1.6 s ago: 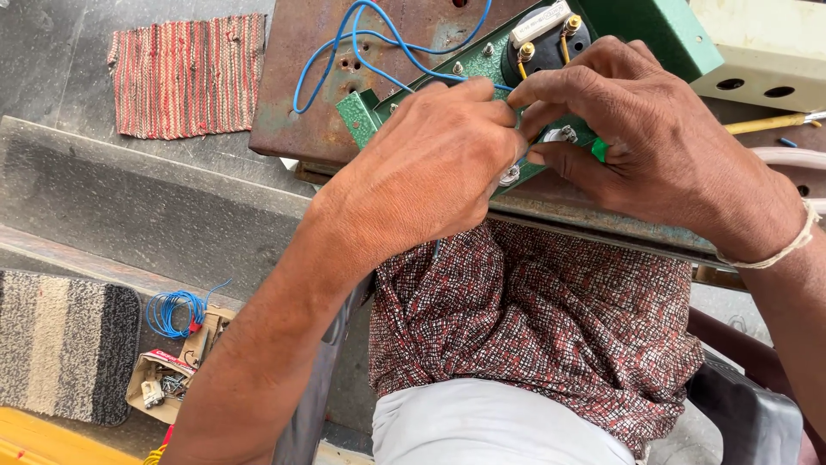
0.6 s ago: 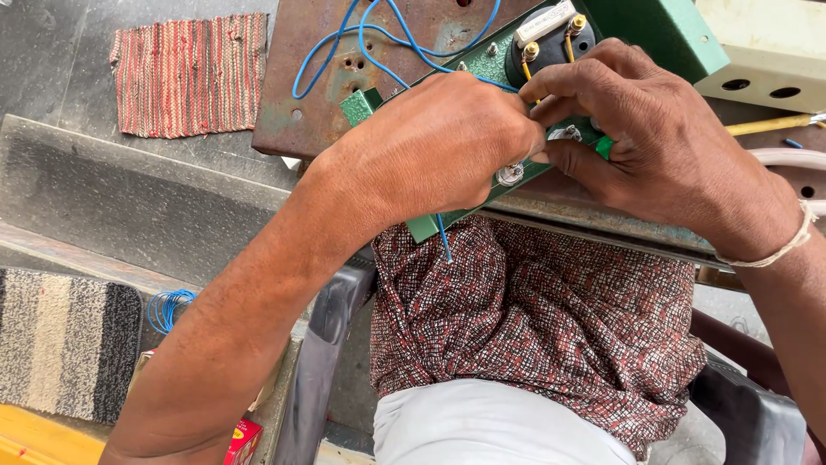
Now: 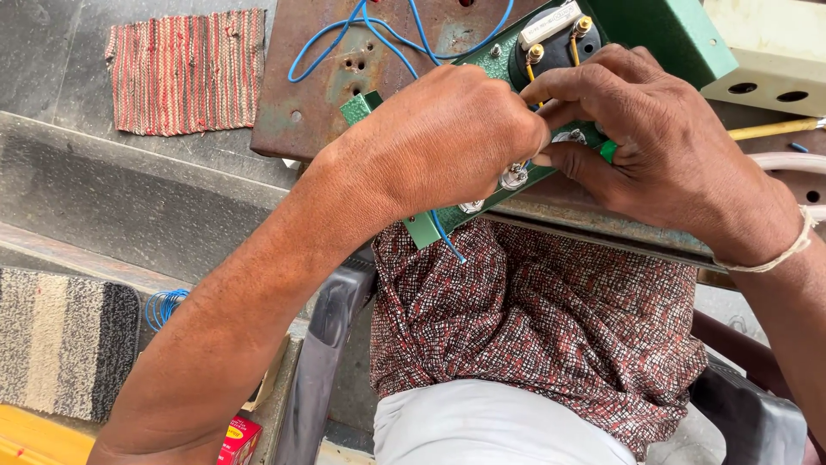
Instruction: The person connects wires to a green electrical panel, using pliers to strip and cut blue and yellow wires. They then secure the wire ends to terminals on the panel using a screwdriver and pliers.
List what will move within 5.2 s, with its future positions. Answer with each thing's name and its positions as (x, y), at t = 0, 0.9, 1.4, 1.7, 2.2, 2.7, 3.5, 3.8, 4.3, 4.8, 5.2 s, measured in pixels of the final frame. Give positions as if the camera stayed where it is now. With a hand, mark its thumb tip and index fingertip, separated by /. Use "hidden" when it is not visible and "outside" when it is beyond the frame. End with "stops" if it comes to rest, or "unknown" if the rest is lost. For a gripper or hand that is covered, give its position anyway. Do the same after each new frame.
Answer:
green-handled screwdriver: (743, 133) (676, 140) (669, 139) (666, 140) (774, 69) outside (602, 3) (603, 9) (606, 22) (600, 26) (620, 31)
long blue wire: (385, 36) (394, 36) (381, 28) (381, 28) (381, 28) (372, 17) stops
left hand: (501, 153)/(505, 144) (482, 157)/(509, 143) (485, 154)/(516, 139) (481, 151)/(509, 140) (490, 147)/(515, 132) (559, 137)/(562, 99) (544, 130)/(565, 79) (544, 129)/(568, 73) (538, 131)/(556, 90) (535, 133)/(552, 101) (541, 134)/(549, 110)
right hand: (549, 162)/(533, 90) (704, 127)/(699, 99) (669, 164)/(671, 106) (672, 166)/(683, 118) (727, 127)/(720, 71) outside (543, 90)/(552, 40) (548, 95)/(560, 31) (539, 107)/(561, 55) (530, 114)/(562, 82) (533, 120)/(569, 81)

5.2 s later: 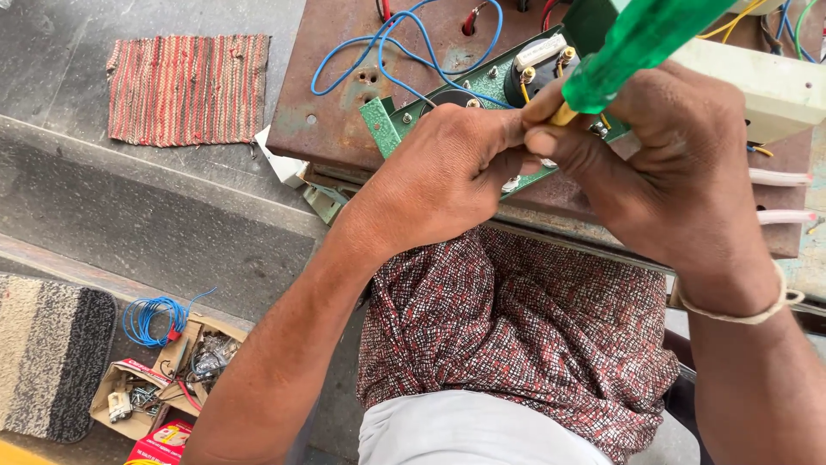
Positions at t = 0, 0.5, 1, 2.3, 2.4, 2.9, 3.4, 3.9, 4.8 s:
green-handled screwdriver: (601, 75) (602, 72) (595, 67) (581, 66) (582, 64) (575, 64) (566, 56) (632, 73) (592, 109)
left hand: (532, 158)/(539, 140) (535, 160)/(534, 143) (543, 160)/(534, 143) (549, 158)/(539, 148) (546, 156)/(532, 148) (544, 162)/(537, 148) (536, 157)/(530, 148) (491, 188)/(502, 139) (497, 183)/(512, 121)
right hand: (529, 144)/(559, 114) (522, 137)/(544, 112) (510, 125)/(543, 96) (523, 132)/(531, 102) (520, 129)/(536, 115) (519, 139)/(528, 115) (503, 128)/(538, 108) (636, 109)/(657, 110) (604, 147)/(609, 132)

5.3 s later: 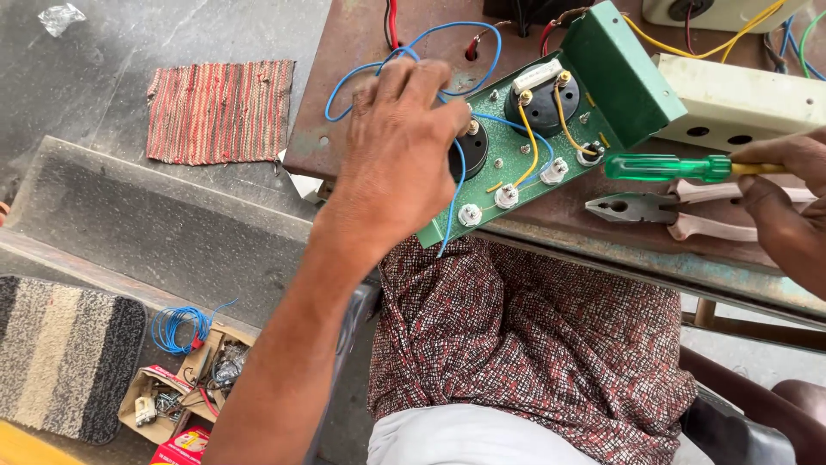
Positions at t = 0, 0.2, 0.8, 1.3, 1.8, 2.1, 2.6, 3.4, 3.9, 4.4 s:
green-handled screwdriver: (703, 168) (699, 176) (725, 171) stops
long blue wire: (394, 58) (397, 61) (447, 135) (447, 134) (451, 128) (410, 76) (406, 93) (441, 90) (486, 68) (505, 100)
left hand: (437, 139)/(460, 118) (442, 155)/(468, 139) (441, 134)/(449, 106) (427, 116)/(444, 97) (435, 135)/(459, 112) (502, 175)/(537, 115) (520, 196)/(531, 176) (624, 164)/(624, 157) (721, 169)/(747, 143) (729, 163)/(763, 128)
right hand: (746, 174)/(742, 156) (737, 186)/(730, 167) (505, 285)/(502, 222) (465, 260)/(461, 224) (477, 242)/(456, 221) (533, 168)/(543, 162) (561, 178)/(573, 173) (658, 147)/(648, 159) (822, 105)/(790, 132) outside

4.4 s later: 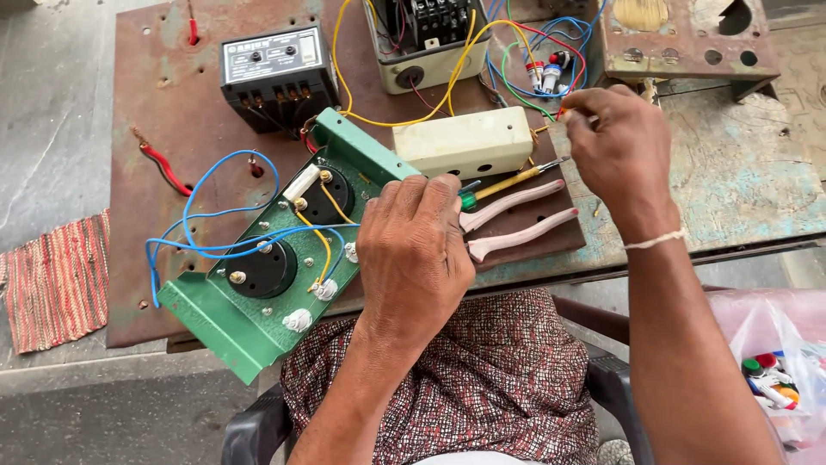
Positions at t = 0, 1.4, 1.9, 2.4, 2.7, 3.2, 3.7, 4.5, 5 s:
pink-handled pliers: (490, 229) (490, 229) (490, 229) (490, 229) (424, 267) (425, 237) (400, 241) (360, 247) (355, 251)
long blue wire: (226, 245) (210, 260) (191, 253) (182, 240) (180, 231) (175, 239) (172, 244) (141, 256) (163, 245)
yellow wire piece: hidden (554, 9) (345, 242) (352, 194) (259, 173) (234, 186) (215, 185) (212, 190) (369, 215)
left hand: (455, 212)/(455, 184) (422, 195)/(420, 191) (383, 201)/(373, 150) (328, 193)/(338, 184) (300, 195)/(316, 193) (272, 204)/(293, 209) (257, 215)/(284, 223) (317, 234)/(299, 199) (350, 232)/(348, 221)
right hand: (573, 111)/(570, 102) (531, 5)/(537, 27) (409, 213)/(404, 217) (465, 281)/(451, 224) (461, 280)/(444, 234) (488, 204)/(438, 183) (447, 276)/(421, 223) (428, 254)/(413, 187) (430, 255)/(401, 172)

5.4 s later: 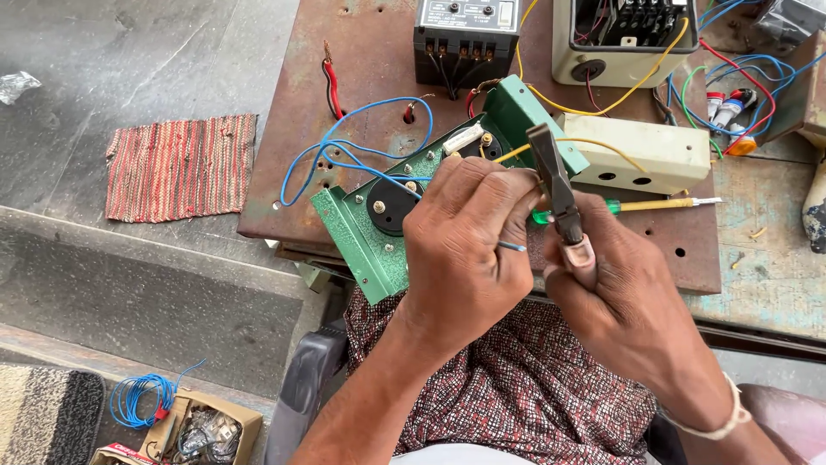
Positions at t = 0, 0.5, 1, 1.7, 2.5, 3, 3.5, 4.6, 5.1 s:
pink-handled pliers: (565, 217) (556, 219) (561, 220) (566, 244) (705, 256) (686, 258) (600, 234) (578, 213) (562, 217)
long blue wire: (351, 155) (347, 154) (351, 153) (356, 152) (383, 133) (387, 142) (362, 134) (387, 139) (394, 149)
yellow wire piece: (574, 141) (436, 89) (504, 120) (505, 144) (507, 174) (503, 169) (467, 153) (470, 153) (492, 169)
left hand: (530, 191)/(529, 188) (511, 209)/(520, 178) (492, 216)/(520, 186) (529, 231)/(518, 242) (486, 198)/(482, 224) (437, 125)/(518, 171) (373, 95)/(491, 130) (500, 169)/(497, 154) (507, 184)/(512, 181)
right hand: (561, 268)/(554, 202) (554, 285)/(543, 222) (559, 262)/(556, 192) (509, 180)/(536, 188) (616, 175)/(625, 183) (751, 155)/(675, 175) (589, 293)/(560, 231) (587, 270)/(568, 245) (567, 250)/(559, 166)

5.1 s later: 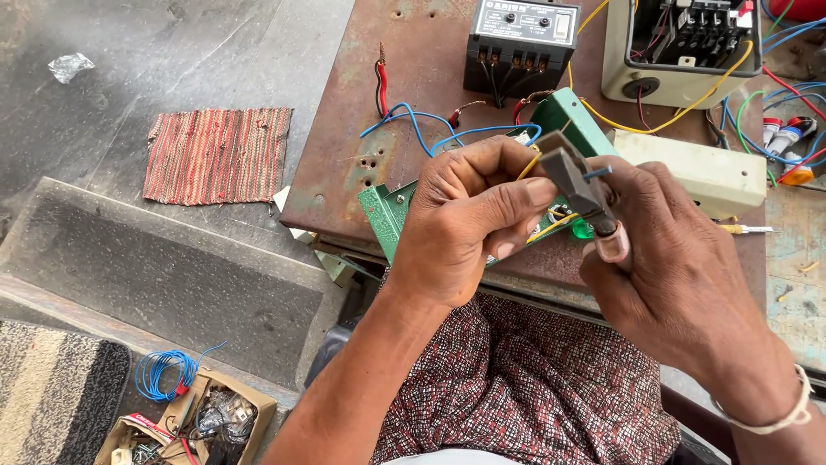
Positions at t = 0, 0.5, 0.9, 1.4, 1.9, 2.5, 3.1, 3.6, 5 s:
pink-handled pliers: (600, 220) (601, 221) (594, 220) (589, 228) (587, 228) (588, 225) (592, 222) (592, 228) (584, 233)
yellow wire piece: (529, 168) (529, 172) (519, 166) (522, 176) (520, 177) (519, 178) (492, 154) (501, 168) (519, 174)
left hand: (544, 184)/(547, 182) (541, 186)/(552, 193) (556, 186)/(548, 192) (559, 191)/(542, 193) (557, 194)/(545, 187) (556, 190)/(550, 186) (499, 157)/(508, 176) (546, 190)/(551, 193) (552, 189)/(544, 212)
right hand: (596, 257)/(595, 170) (592, 248)/(596, 159) (567, 265)/(567, 222) (557, 279)/(553, 241) (559, 286)/(553, 220) (558, 282)/(558, 209) (554, 279)/(552, 223) (567, 282)/(558, 218) (534, 268)/(553, 198)

